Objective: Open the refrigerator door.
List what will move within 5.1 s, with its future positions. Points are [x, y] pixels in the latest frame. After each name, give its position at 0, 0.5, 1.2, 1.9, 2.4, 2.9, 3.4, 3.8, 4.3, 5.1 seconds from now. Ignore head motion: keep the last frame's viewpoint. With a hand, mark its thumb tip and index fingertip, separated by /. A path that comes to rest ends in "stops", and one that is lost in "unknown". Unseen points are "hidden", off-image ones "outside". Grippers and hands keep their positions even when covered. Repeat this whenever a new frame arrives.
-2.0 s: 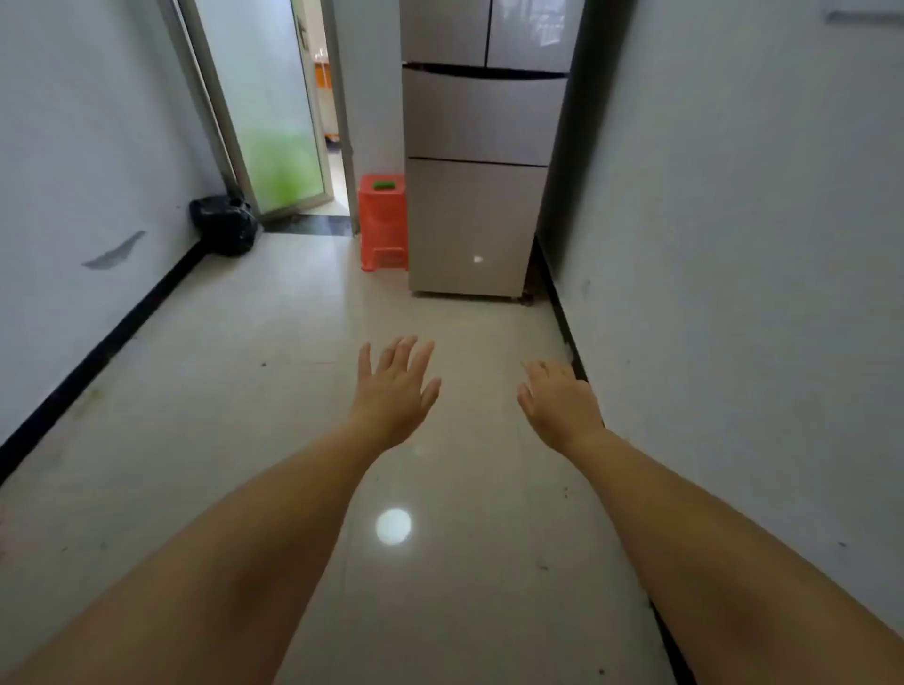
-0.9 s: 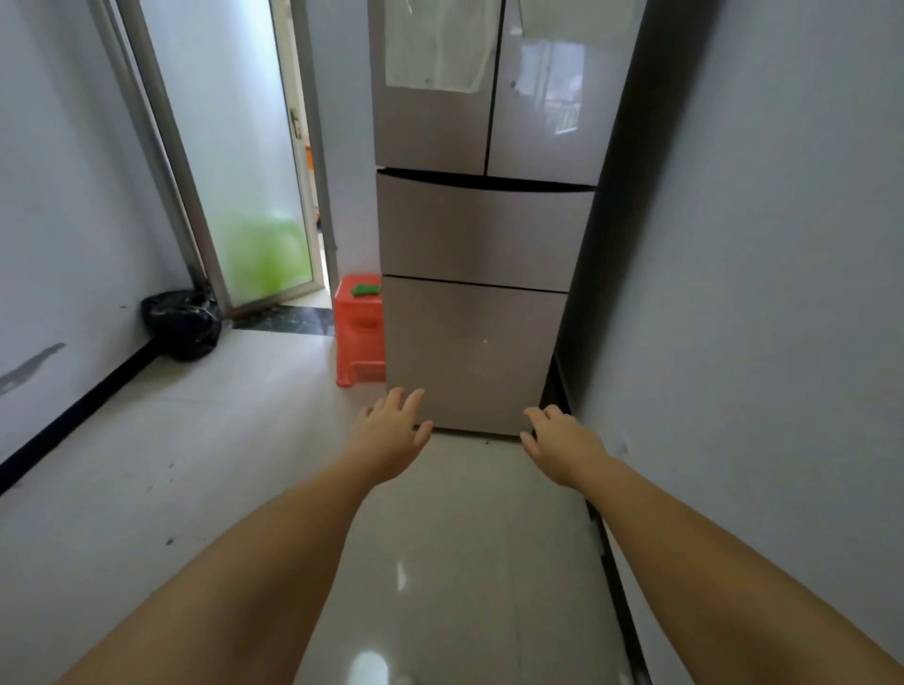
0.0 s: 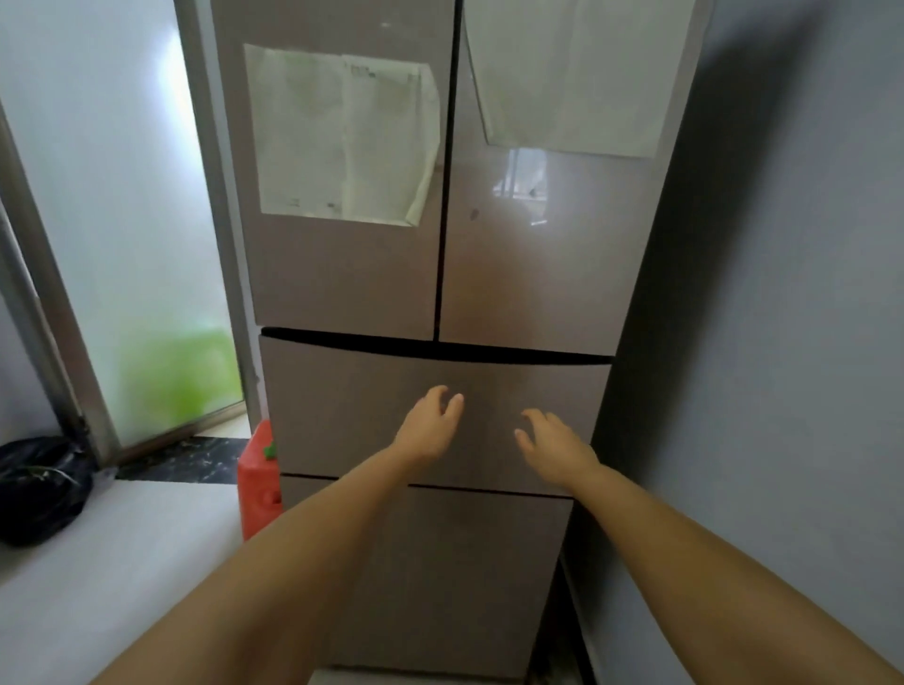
right upper refrigerator door: [562, 162] [534, 187] [575, 216] [759, 143] [756, 158] [615, 284] [615, 284] [615, 284] [615, 284] hidden
left upper refrigerator door: [342, 155] [342, 155] [342, 155] [342, 155] [342, 155] [342, 155] [342, 156] [342, 169] [321, 176] [146, 115]
left hand: [461, 395]/[446, 385] [453, 320]/[465, 337] [450, 340]/[446, 354] [768, 319]/[751, 328] [805, 317]/[782, 328] [586, 386]/[588, 382] [377, 313]/[394, 328] [376, 313]/[397, 327] [296, 344]/[322, 354] [149, 239]/[61, 165]
right hand: [515, 426]/[521, 407] [504, 319]/[490, 339] [558, 362]/[545, 367] [734, 396]/[797, 350] [781, 396]/[808, 348] [628, 369]/[619, 330] [420, 283]/[435, 263] [418, 280]/[429, 268] [340, 350]/[355, 294] [217, 308]/[218, 295]

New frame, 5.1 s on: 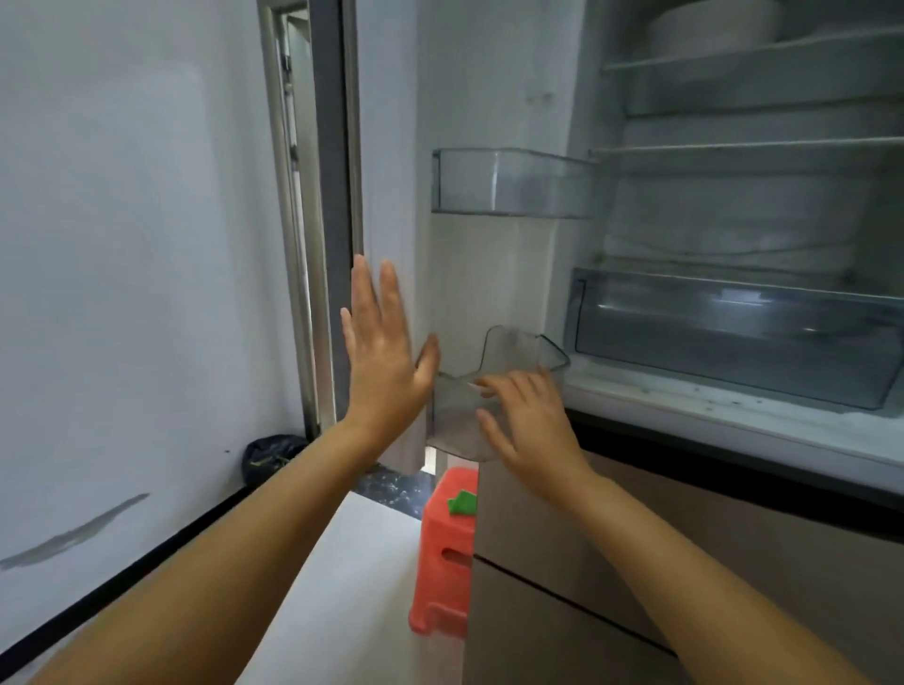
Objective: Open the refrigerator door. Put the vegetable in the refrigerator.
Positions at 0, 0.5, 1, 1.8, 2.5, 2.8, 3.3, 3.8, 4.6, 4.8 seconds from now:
left upper refrigerator door: [459, 212] [422, 210] [417, 207] hidden hidden hidden hidden hidden hidden hidden
left hand: [435, 330]/[383, 262] [356, 313]/[313, 258] [341, 355]/[308, 305] unknown
right hand: [481, 406]/[477, 385] [413, 396]/[395, 358] [409, 397]/[378, 343] outside unknown

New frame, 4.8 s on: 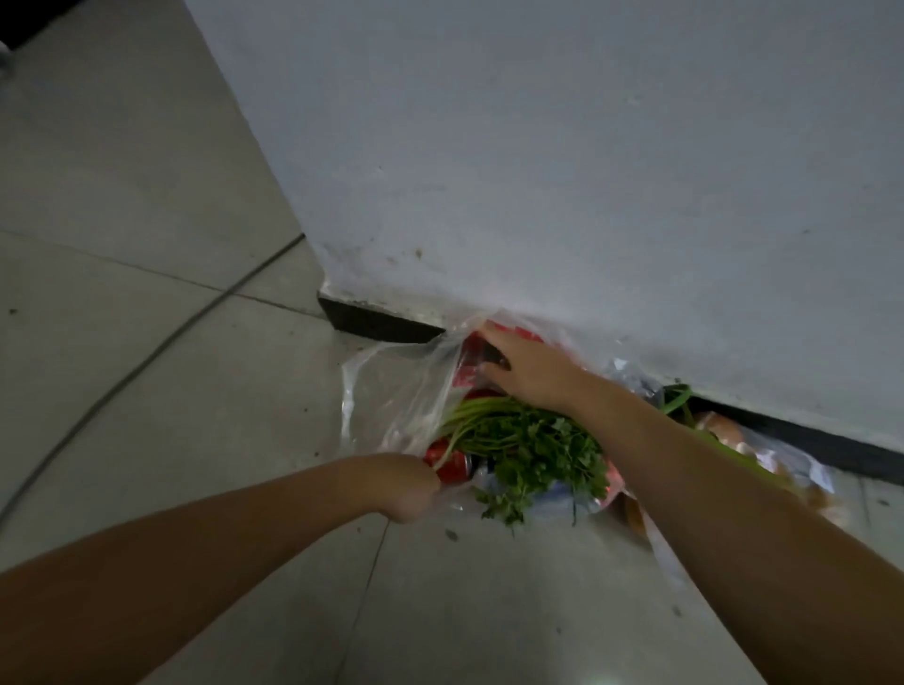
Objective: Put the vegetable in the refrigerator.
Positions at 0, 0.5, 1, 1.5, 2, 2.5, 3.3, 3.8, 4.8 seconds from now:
bunch of leafy cilantro: [525, 445] [519, 458] [535, 492] hidden hidden hidden hidden hidden hidden
bunch of green onions: [699, 435] [673, 422] [635, 443] hidden hidden hidden hidden hidden hidden
large clear plastic bag with red print: [466, 403] [489, 406] [489, 406] [489, 406] [489, 406] hidden hidden hidden hidden
left hand: [433, 494]/[417, 503] [447, 416]/[469, 416] [517, 394]/[533, 407] [829, 545]/[791, 549] unknown
right hand: [478, 367]/[469, 334] [448, 394]/[476, 407] [510, 396]/[518, 384] [901, 424]/outside unknown

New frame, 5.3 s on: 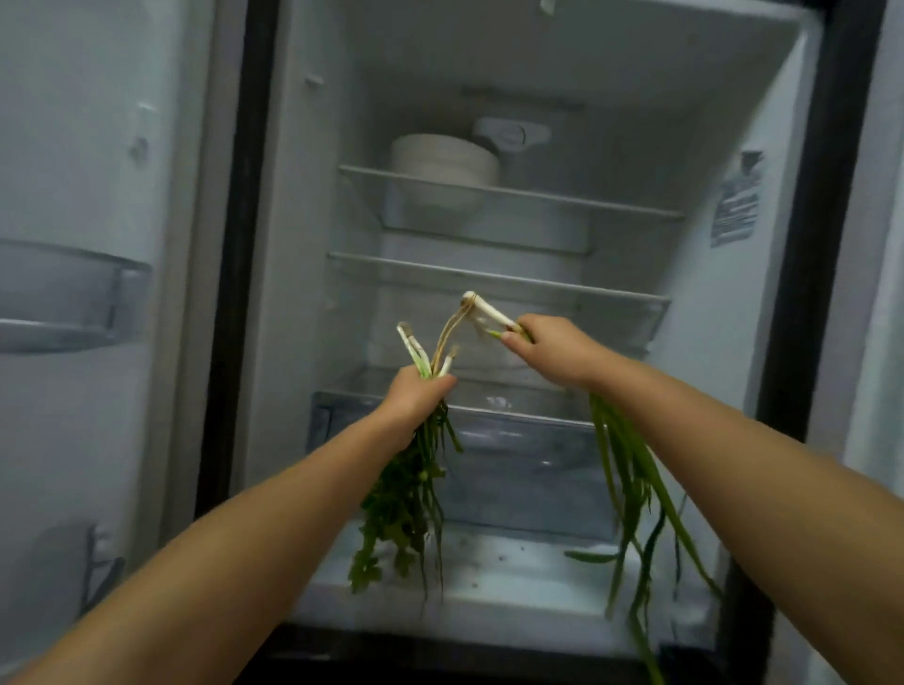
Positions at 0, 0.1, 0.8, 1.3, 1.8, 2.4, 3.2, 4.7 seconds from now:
bunch of leafy cilantro: [407, 473] [404, 460] [391, 441] [397, 422] [462, 363] [454, 372] [463, 383] [463, 383]
bunch of green onions: [621, 445] [607, 428] [507, 367] [535, 386] stops
left hand: [452, 378]/[451, 383] [443, 375]/[441, 381] [416, 370]/[420, 372] [416, 344]/[419, 349] [442, 288]/[448, 296] [418, 348]/[428, 367] [433, 323]/[415, 330] outside
right hand: [500, 333]/[521, 352] [487, 328]/[500, 340] [418, 365]/[414, 359] [416, 340]/[418, 352] [449, 340]/[443, 355] [460, 374]/[462, 370] [474, 343]/[476, 328] outside

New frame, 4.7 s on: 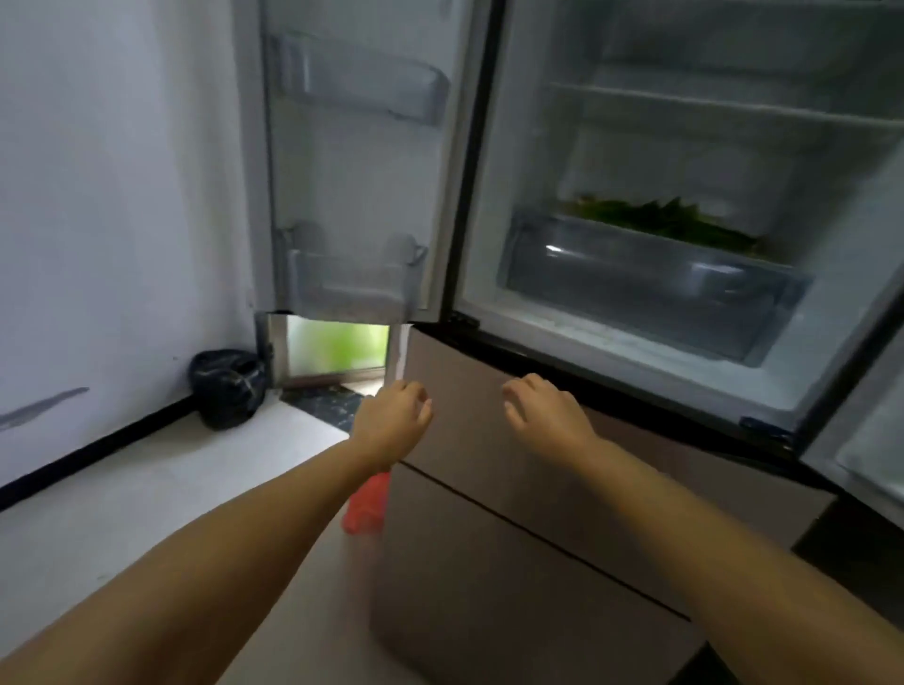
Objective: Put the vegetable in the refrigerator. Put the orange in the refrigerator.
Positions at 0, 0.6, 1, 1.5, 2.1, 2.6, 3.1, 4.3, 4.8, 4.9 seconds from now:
left hand: [429, 397]/[423, 397] outside unknown
right hand: [505, 398]/[502, 384] outside outside outside unknown

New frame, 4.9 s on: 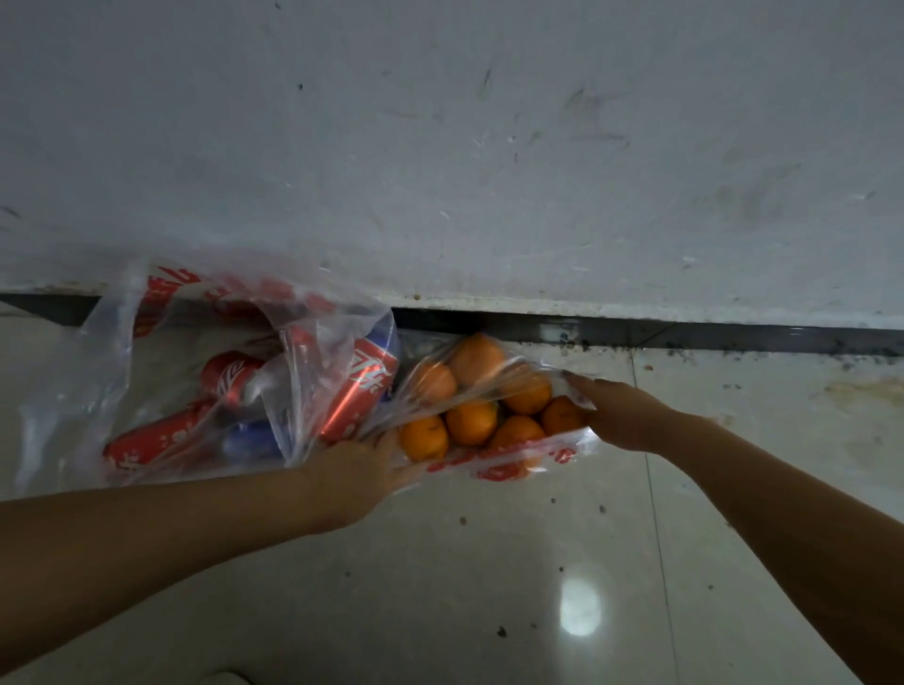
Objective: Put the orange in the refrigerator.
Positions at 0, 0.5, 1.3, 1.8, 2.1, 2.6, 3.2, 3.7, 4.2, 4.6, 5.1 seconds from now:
orange: [422, 436] [422, 436] [422, 436] [444, 452] [445, 451] hidden hidden hidden hidden hidden hidden
small clear plastic fruit bag: [490, 407] [490, 409] [501, 414] [508, 416] [508, 416] [508, 416] [508, 416] hidden hidden hidden hidden
left hand: [381, 475]/[402, 474] [417, 407]/[414, 381] [466, 397]/[446, 344] [453, 458]/[455, 415] [453, 458]/[455, 409] [572, 506]/[487, 255] unknown
right hand: [564, 407]/[553, 374] [546, 392]/[545, 359] [531, 345]/[524, 339] [469, 426]/[479, 402] [474, 438]/[478, 400] [724, 513]/[759, 326] unknown

